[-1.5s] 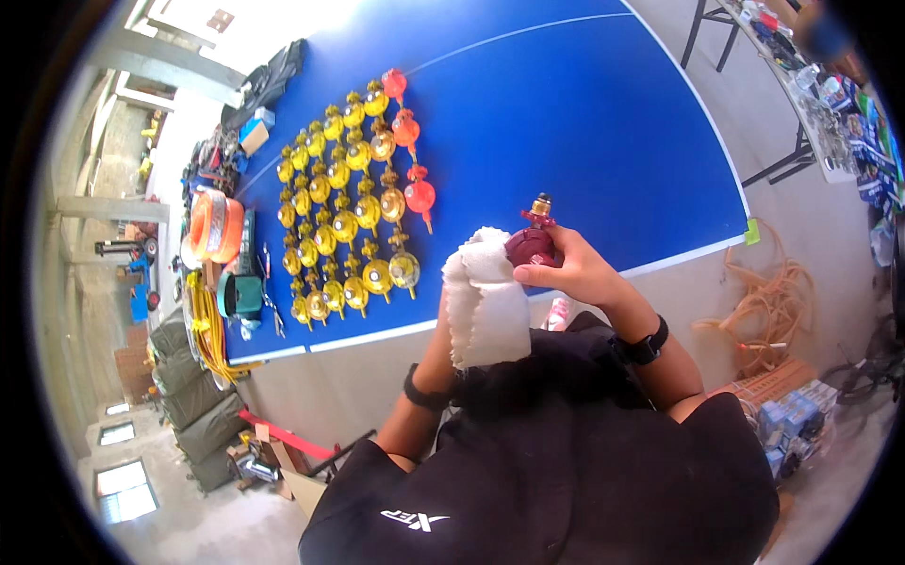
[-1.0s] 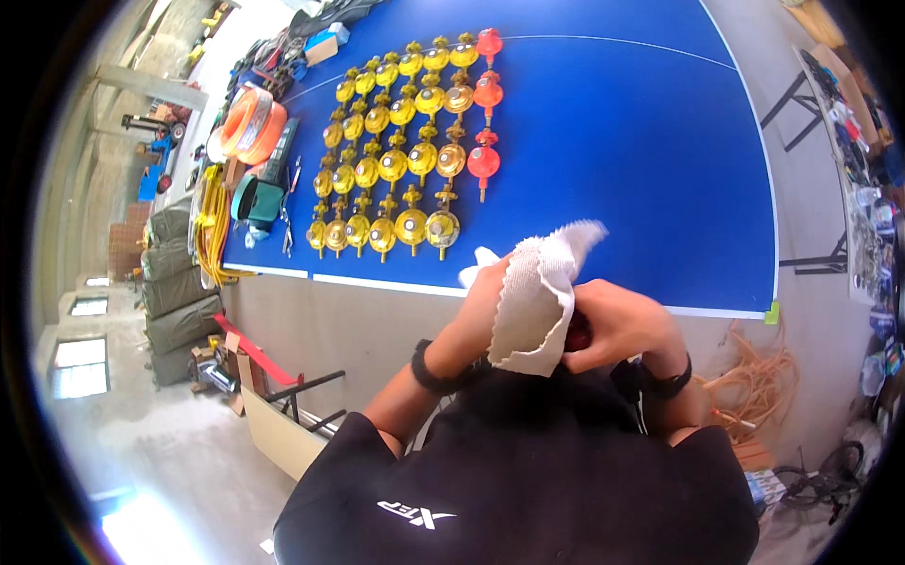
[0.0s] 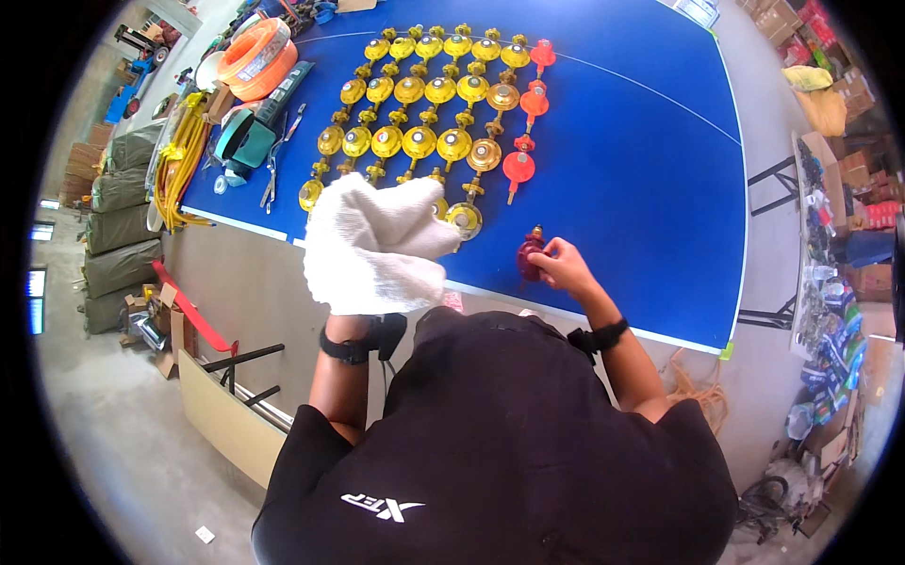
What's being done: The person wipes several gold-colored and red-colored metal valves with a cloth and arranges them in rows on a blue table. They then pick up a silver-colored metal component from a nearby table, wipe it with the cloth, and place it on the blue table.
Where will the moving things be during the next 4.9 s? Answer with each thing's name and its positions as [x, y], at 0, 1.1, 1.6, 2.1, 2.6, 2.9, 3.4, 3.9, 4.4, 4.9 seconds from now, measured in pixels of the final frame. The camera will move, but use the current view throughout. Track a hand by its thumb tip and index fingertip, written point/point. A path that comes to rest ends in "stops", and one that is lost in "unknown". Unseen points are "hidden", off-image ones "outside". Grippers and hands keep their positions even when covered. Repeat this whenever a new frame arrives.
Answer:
white cloth: [379, 243] [370, 221] [442, 321] [413, 449] [362, 495] [355, 472] [414, 390] [426, 283] [476, 250] [578, 260]
dark red valve: [532, 257] [498, 234] stops
gold valve: hidden hidden hidden [303, 466] [306, 470] [310, 475] [423, 450] [427, 308] [455, 252] [619, 287]
left hand: [427, 262]/[422, 225] [366, 247]/[371, 226] [414, 315]/[434, 303] [397, 438]/[415, 443] [352, 485]/[365, 494] [343, 468]/[354, 477] [397, 389]/[414, 394] [446, 327]/[477, 285] [497, 283]/[529, 247] [592, 298]/[614, 272]
right hand: [530, 255]/[542, 256] [490, 243]/[516, 244] [498, 352]/[511, 354] [399, 481]/[401, 483] [310, 456]/[301, 465] [322, 469]/[316, 469] [430, 444]/[448, 445] [431, 305]/[484, 299] [455, 275]/[578, 252] [581, 311]/[638, 267]

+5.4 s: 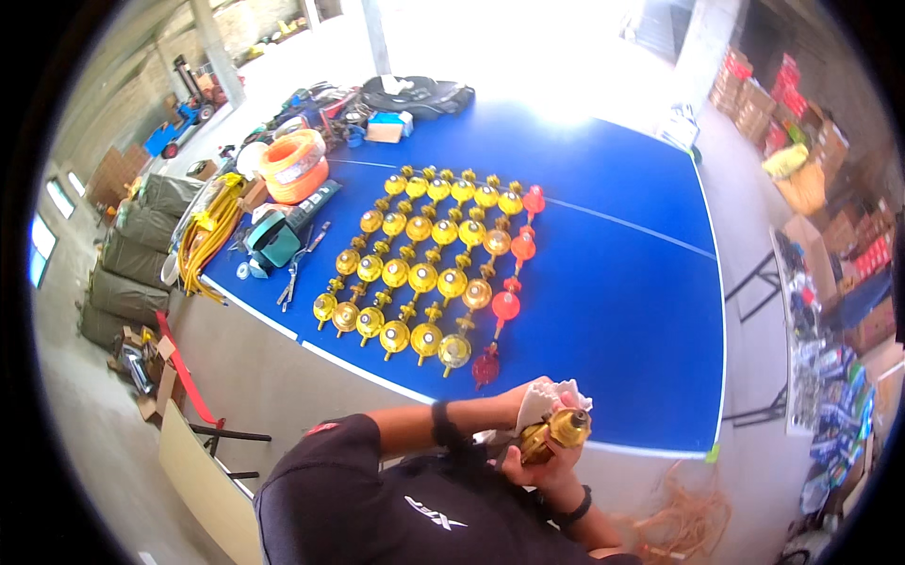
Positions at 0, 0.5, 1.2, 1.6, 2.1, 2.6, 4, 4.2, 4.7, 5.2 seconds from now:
white cloth: [546, 401] [418, 405] [436, 332] [433, 324] [407, 345] [322, 282] [332, 283] [359, 317] [497, 435] [599, 554]
gold valve: [542, 439] [465, 391] [449, 384] [443, 372] [438, 392] [465, 289] [444, 254] stops
left hand: [564, 419]/[569, 414] [446, 387]/[443, 374] [428, 327]/[434, 314] [443, 323]/[449, 316] [419, 347]/[432, 327] [330, 273]/[340, 262] [338, 259]/[353, 263] [376, 286]/[386, 301] [514, 442]/[527, 436] outside/[620, 559]
right hand: [510, 447]/[543, 411] [469, 397]/[469, 331] [458, 389]/[461, 356] [431, 388]/[460, 349] [420, 390]/[448, 386] [449, 276]/[469, 297] [431, 282]/[454, 265] [480, 364]/[505, 357] [475, 530]/[484, 539] [478, 556]/[471, 554]

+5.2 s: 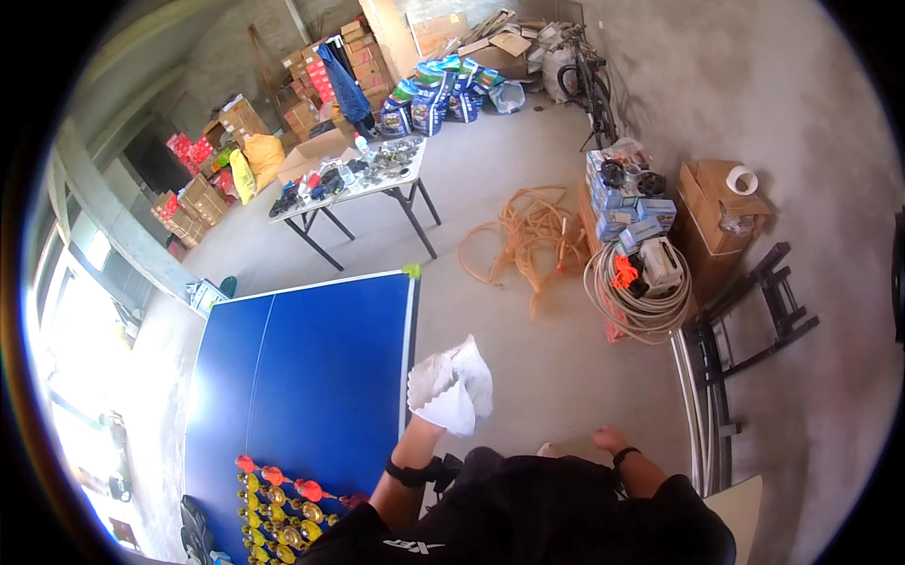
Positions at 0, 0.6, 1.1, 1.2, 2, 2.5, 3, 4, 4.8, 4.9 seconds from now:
white cloth: [451, 387] [499, 237] [471, 183] [471, 176] [378, 162] [345, 195] [328, 163] [343, 161] [317, 212] [317, 216]
silver metal component with gears: hidden hidden hidden hidden [396, 148] [396, 148] [397, 147] [341, 108] [279, 171] [278, 176]
left hand: [469, 382]/[457, 360] [497, 237]/[492, 229] [485, 171]/[483, 166] [476, 164]/[469, 156] [395, 157]/[384, 157] [359, 196]/[344, 190] [344, 157]/[329, 160] [350, 156]/[344, 161] [315, 206]/[308, 212] [314, 210]/[306, 219]
right hand: [591, 436]/[592, 442] [611, 417]/[610, 425] [599, 343]/[599, 349] [602, 339]/[603, 341] [480, 208]/[482, 212] [424, 192]/[428, 194] [417, 163]/[421, 169] [369, 139]/[366, 136] [317, 203]/[311, 196] [315, 207]/[310, 200]

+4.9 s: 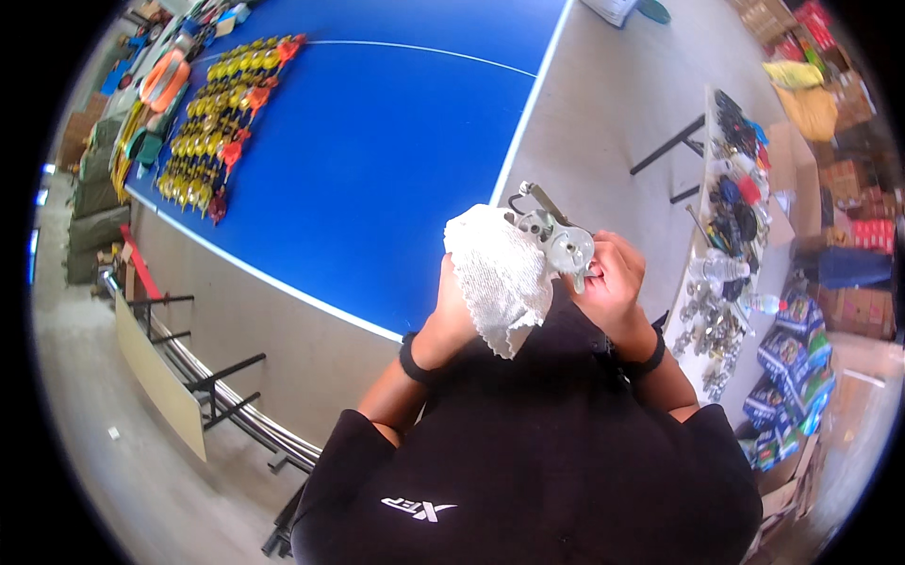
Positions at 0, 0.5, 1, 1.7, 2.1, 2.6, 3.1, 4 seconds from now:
white cloth: [499, 275] [444, 285] [492, 215] [595, 93] [534, 73] [368, 182] [430, 193] [371, 303]
silver metal component with gears: [554, 239] [404, 247] [559, 57] [687, 26] outside [462, 38] [416, 122] [368, 243]
left hand: [526, 269]/[519, 233] [493, 290]/[474, 255] [509, 196]/[495, 172] [603, 104]/[601, 76] [551, 70]/[531, 38] [392, 161]/[376, 146] [448, 169]/[441, 156] [388, 296]/[351, 271]
right hand: [570, 256]/[583, 253] [477, 227]/[509, 223] [551, 130]/[565, 118] [623, 79]/[633, 80] [584, 80]/[576, 50] [494, 76]/[488, 98] [484, 224]/[499, 177] [433, 179]/[440, 204]

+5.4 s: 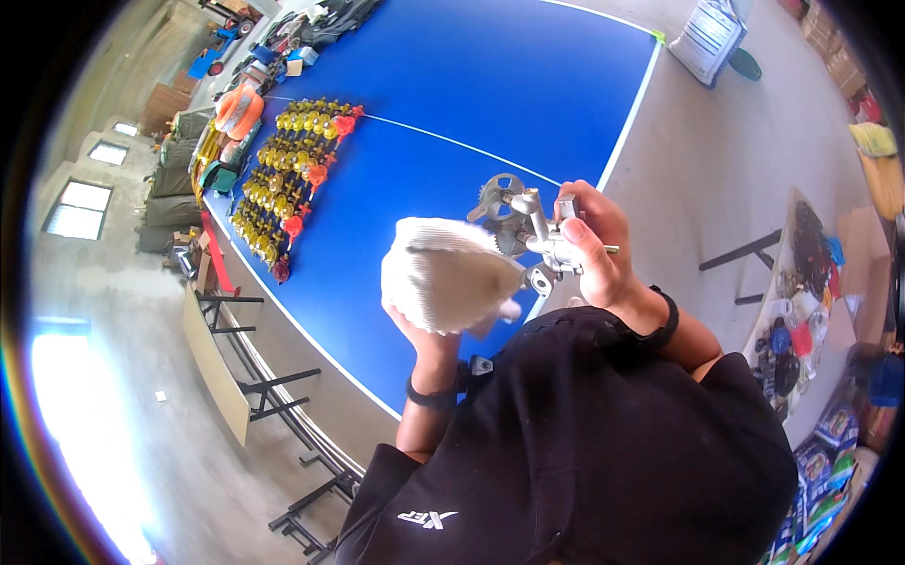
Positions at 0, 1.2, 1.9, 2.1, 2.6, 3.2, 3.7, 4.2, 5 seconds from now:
white cloth: [447, 274] [469, 241] [455, 284] [451, 329] [347, 396] [359, 444] [379, 455] [346, 453] [365, 474]
silver metal component with gears: [537, 234] [530, 203] [542, 234] [485, 290] [393, 383] [391, 441] [398, 479] [378, 469] [361, 461]
left hand: [445, 268]/[421, 245] [473, 218]/[457, 201] [450, 285]/[427, 252] [475, 329]/[462, 297] [357, 403]/[334, 373] [365, 450]/[346, 424] [376, 448]/[385, 430] [355, 448]/[339, 427] [363, 466]/[355, 446]
right hand: [558, 222]/[563, 231] [556, 219]/[555, 198] [582, 214]/[568, 229] [519, 284]/[519, 282] [401, 377]/[419, 372] [392, 439]/[409, 432] [389, 473]/[403, 463] [375, 467]/[382, 455] [383, 475]/[350, 478]

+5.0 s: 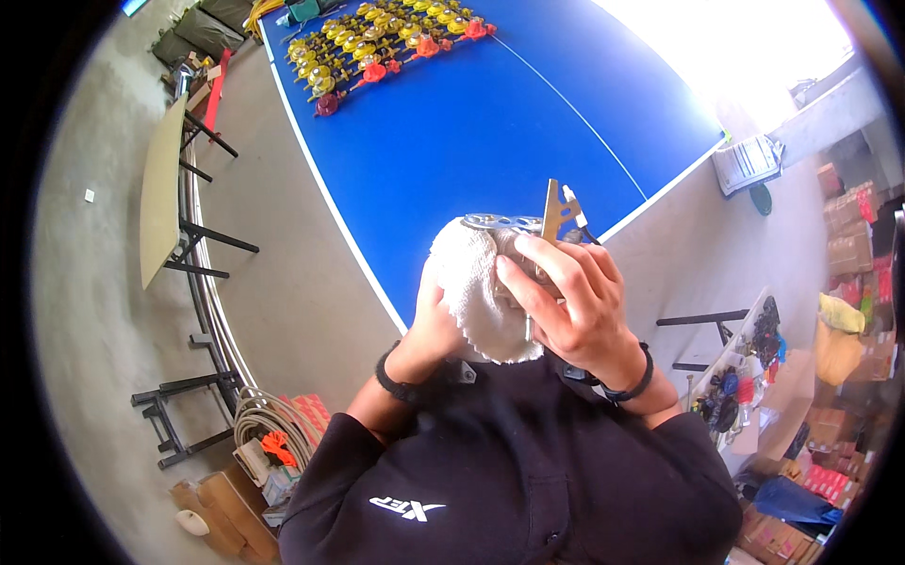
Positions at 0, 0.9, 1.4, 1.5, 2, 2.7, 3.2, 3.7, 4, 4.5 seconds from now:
white cloth: [478, 287] [458, 263] [471, 270] [447, 279] [496, 296] [520, 318] [478, 290] [528, 275] [498, 293] [466, 374]
silver metal component with gears: [537, 243] [566, 222] [538, 243] [534, 251] [564, 303] [575, 326] [610, 288] [597, 264] [560, 269] [515, 305]
left hand: [494, 270]/[500, 236] [493, 262]/[475, 235] [512, 282]/[499, 248] [490, 284]/[471, 255] [514, 310]/[516, 262] [536, 321]/[553, 303] [488, 287]/[499, 258] [530, 277]/[543, 252] [496, 285]/[507, 268] [458, 348]/[474, 337]
right hand: [527, 286]/[505, 264] [577, 242]/[565, 209] [523, 303]/[548, 246] [533, 309]/[555, 255] [537, 349]/[554, 275] [584, 367]/[573, 245] [644, 267]/[575, 244] [616, 247]/[557, 242] [605, 264]/[545, 255] [539, 298]/[489, 295]

